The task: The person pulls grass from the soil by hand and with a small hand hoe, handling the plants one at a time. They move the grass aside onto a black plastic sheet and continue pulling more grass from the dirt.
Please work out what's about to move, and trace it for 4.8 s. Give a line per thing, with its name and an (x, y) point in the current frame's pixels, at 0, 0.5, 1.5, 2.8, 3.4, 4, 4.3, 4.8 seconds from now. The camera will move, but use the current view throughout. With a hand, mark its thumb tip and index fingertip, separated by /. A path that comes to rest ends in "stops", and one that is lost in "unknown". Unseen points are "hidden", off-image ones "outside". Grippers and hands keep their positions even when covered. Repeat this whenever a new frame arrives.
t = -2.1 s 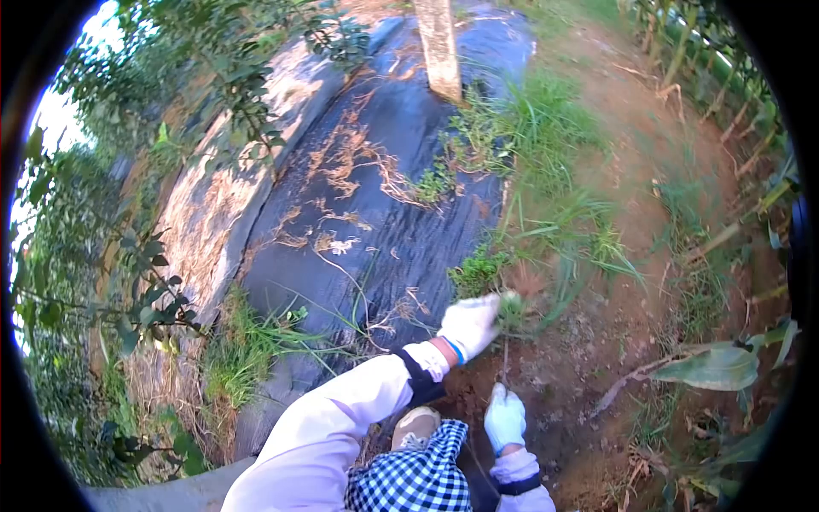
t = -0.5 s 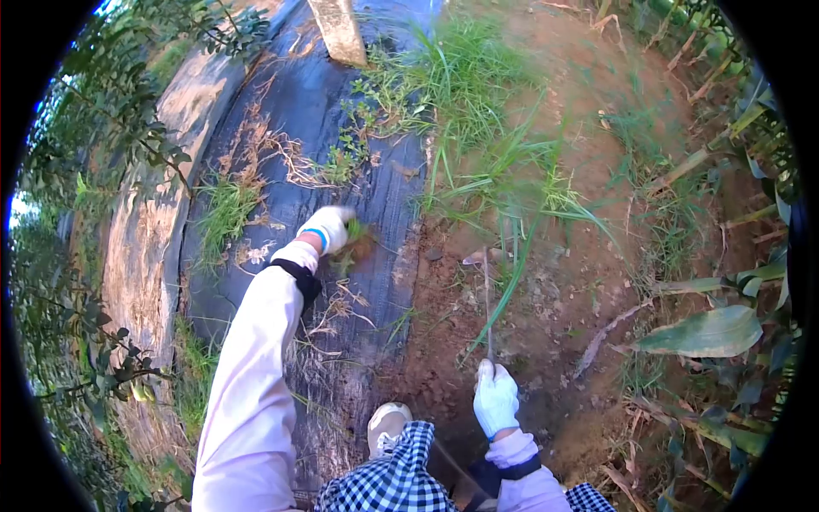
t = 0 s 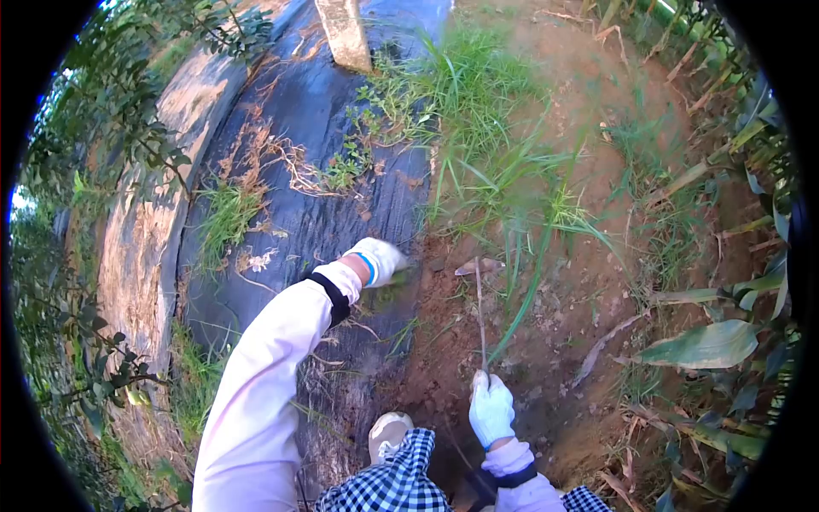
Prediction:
small hand hoe: (481, 320) (505, 325) (513, 325) (516, 336) (519, 338) (533, 335) (543, 342) (536, 333)
small leafy green tuft: (394, 271) hidden hidden (434, 222) hidden hidden hidden (425, 210)
left hand: (391, 281)/(395, 267) (432, 221)/(436, 208) (421, 227)/(416, 202) (436, 235)/(437, 212) (464, 297)/(469, 277) (475, 272)/(498, 254) (480, 269)/(495, 263) (440, 240)/(445, 227)
right hand: (481, 374)/(478, 389) (496, 384)/(492, 400) (503, 383)/(493, 398) (502, 390)/(493, 404) (506, 387)/(496, 401) (517, 390)/(504, 403) (524, 396)/(510, 408) (518, 389)/(505, 401)

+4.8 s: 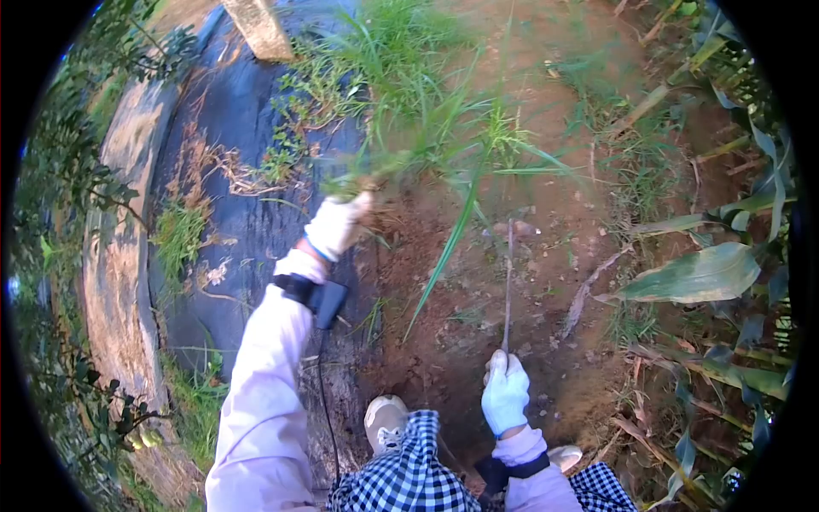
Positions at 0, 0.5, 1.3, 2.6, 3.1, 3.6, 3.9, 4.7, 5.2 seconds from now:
small hand hoe: (508, 289) (484, 282) (489, 278) (495, 277) (518, 272) (552, 255) (590, 239) (391, 227) (364, 227)
small leafy green tuft: (367, 183) (386, 273) (198, 215) (180, 222) stops
tall long-bladed grass plant: (476, 147) (476, 147) (476, 147) (476, 147) (476, 147) (466, 154) (388, 135) (304, 224) (267, 239)
left hand: (383, 211)/(387, 195) (375, 280)/(380, 270) (233, 246)/(204, 211) (407, 308)/(404, 299) (428, 294)/(424, 278) (450, 209)/(459, 204) (425, 159)/(427, 159) (354, 208)/(354, 203) (304, 221)/(292, 186)
right hand: (499, 352)/(489, 367) (483, 346)/(477, 362) (487, 343)/(480, 357) (492, 342)/(485, 356) (512, 337)/(506, 352) (561, 322)/(563, 335) (611, 314)/(615, 330) (421, 251)/(452, 263) (414, 249)/(442, 251)

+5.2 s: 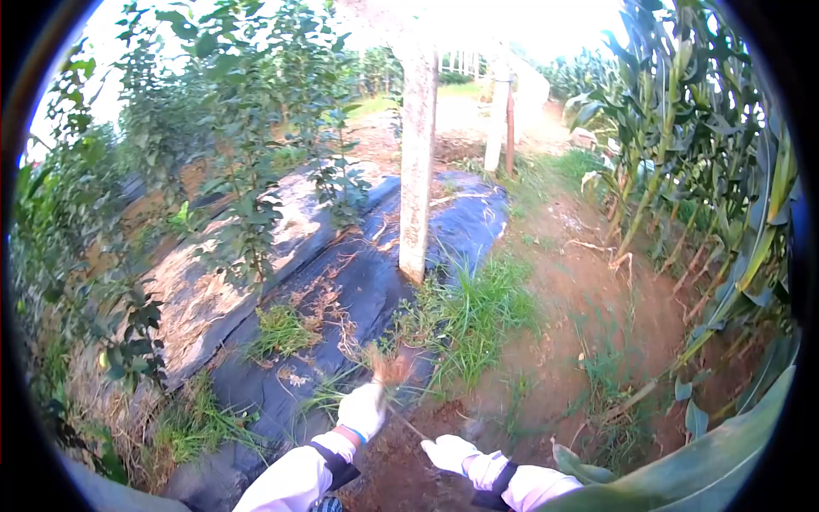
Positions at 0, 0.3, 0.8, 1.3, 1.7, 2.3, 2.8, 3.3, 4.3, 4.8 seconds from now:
small hand hoe: (404, 421) (433, 410) (540, 376) (539, 381) (514, 384) (529, 387) (545, 399) (555, 416) (476, 472) (503, 442)
tall long-bladed grass plant: (343, 388) (285, 360) (237, 367) stops
sprawling broadleaf weed: (420, 320) (420, 320) (420, 320) (424, 313) (430, 348) (332, 273) (329, 292) stops
dark green grass tuft: (512, 422) (512, 422) (512, 422) (512, 422) (512, 422) (512, 422) (512, 422) (512, 422) (489, 438) (507, 405)
left hand: (383, 403)/(386, 385) (335, 376)/(338, 364) (386, 385)/(383, 379) (406, 358)/(424, 330) (408, 345)/(411, 344) (338, 287)/(328, 268) (439, 405)/(450, 409) (466, 401)/(461, 400) (485, 440)/(477, 439) (493, 415)/(492, 412)
right hand: (421, 443)/(434, 453) (453, 433)/(466, 443) (552, 404)/(552, 420) (540, 412)/(534, 428) (513, 415)/(504, 430) (524, 418)/(515, 432) (530, 429)/(520, 439) (531, 448)/(520, 455) (454, 488)/(443, 500) (482, 458)/(468, 470)

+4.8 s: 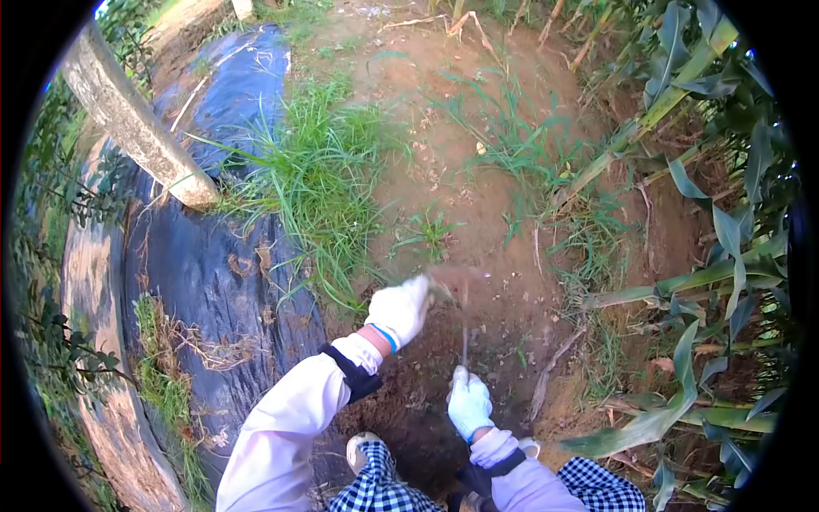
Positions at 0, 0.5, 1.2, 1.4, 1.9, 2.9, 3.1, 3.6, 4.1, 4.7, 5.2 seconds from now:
small hand hoe: (465, 326) (462, 273) (450, 293) (467, 303) (481, 291) stops
small light green grass tuft: (431, 234) (429, 231) (401, 244) (418, 324) (367, 317) (152, 308) (141, 323) stops
left hand: (427, 309)/(423, 304) (429, 240)/(433, 229) (404, 263)/(400, 256) (410, 346)/(402, 337) (354, 312)/(351, 310) (159, 328)/(139, 304) (252, 332)/(244, 309) (373, 324)/(368, 313) (411, 309)/(409, 295) (398, 324)/(395, 308) (365, 280)/(354, 273)
right hand: (458, 367)/(451, 385) (461, 316)/(461, 334) (452, 343)/(450, 360) (461, 349)/(456, 365) (473, 337)/(474, 355) stops

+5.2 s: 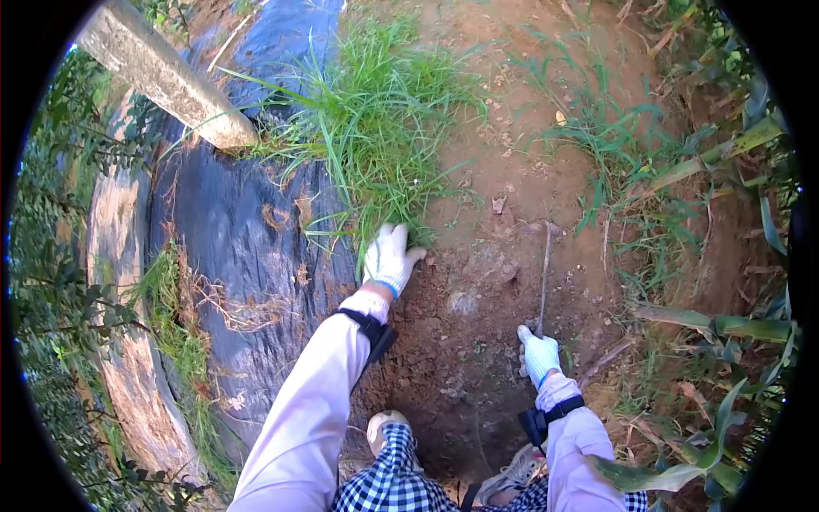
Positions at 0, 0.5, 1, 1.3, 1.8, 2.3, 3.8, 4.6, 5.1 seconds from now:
small hand hoe: (544, 278) (546, 277) (545, 278) (546, 278) (546, 278) (536, 275) (421, 249) (432, 254) (425, 290)
clump of long green grass: (390, 201) (381, 210) (359, 222) (370, 221) (361, 191) (409, 191) (389, 209) (395, 207) (415, 230)
left hand: (419, 248)/(406, 239) (389, 257)/(379, 243) (345, 250)/(338, 237) (369, 244)/(366, 233) (364, 203)/(360, 197) (412, 216)/(413, 211) (389, 240)/(388, 237) (382, 220)/(377, 213) (396, 258)/(397, 244)
right hand: (521, 327)/(523, 344) (522, 328)/(523, 345) (521, 328)/(524, 344) (521, 328)/(524, 343) (522, 327)/(524, 345) (512, 329)/(511, 349) (430, 304)/(430, 330) (438, 314)/(432, 336) (437, 332)/(438, 355)

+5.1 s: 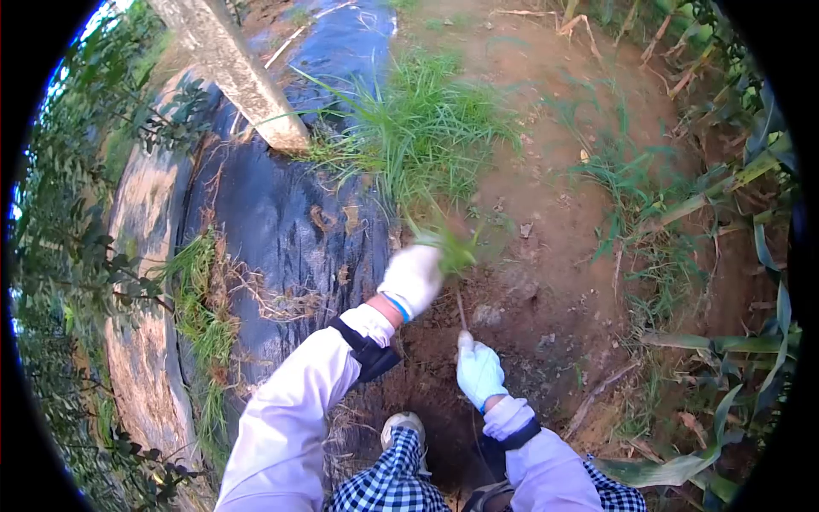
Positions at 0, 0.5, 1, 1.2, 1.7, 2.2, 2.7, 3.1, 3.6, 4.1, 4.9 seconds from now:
small hand hoe: (458, 297) (563, 279) (576, 288) (576, 290) (573, 290) (573, 290) (574, 287) (571, 281) (595, 273) (585, 177) (442, 194)
clump of long green grass: (448, 247) (213, 232) (215, 241) stops
left hand: (439, 263)/(441, 252) (294, 268)/(276, 226) (453, 270)/(445, 262) (467, 266)/(460, 255) (502, 243)/(502, 234) (506, 231)/(509, 219) (495, 273)/(491, 263) (278, 364)/(250, 344) (500, 266)/(500, 248) (603, 225)/(605, 232) (426, 220)/(422, 228)
right hand: (467, 334)/(463, 358) (552, 321)/(545, 341) (554, 331)/(552, 349) (555, 332)/(547, 352) (554, 334)/(548, 352) (555, 332)/(551, 352) (554, 330)/(547, 349) (552, 327)/(545, 341) (599, 321)/(598, 342) (599, 228)/(601, 251) (612, 197)/(634, 182)

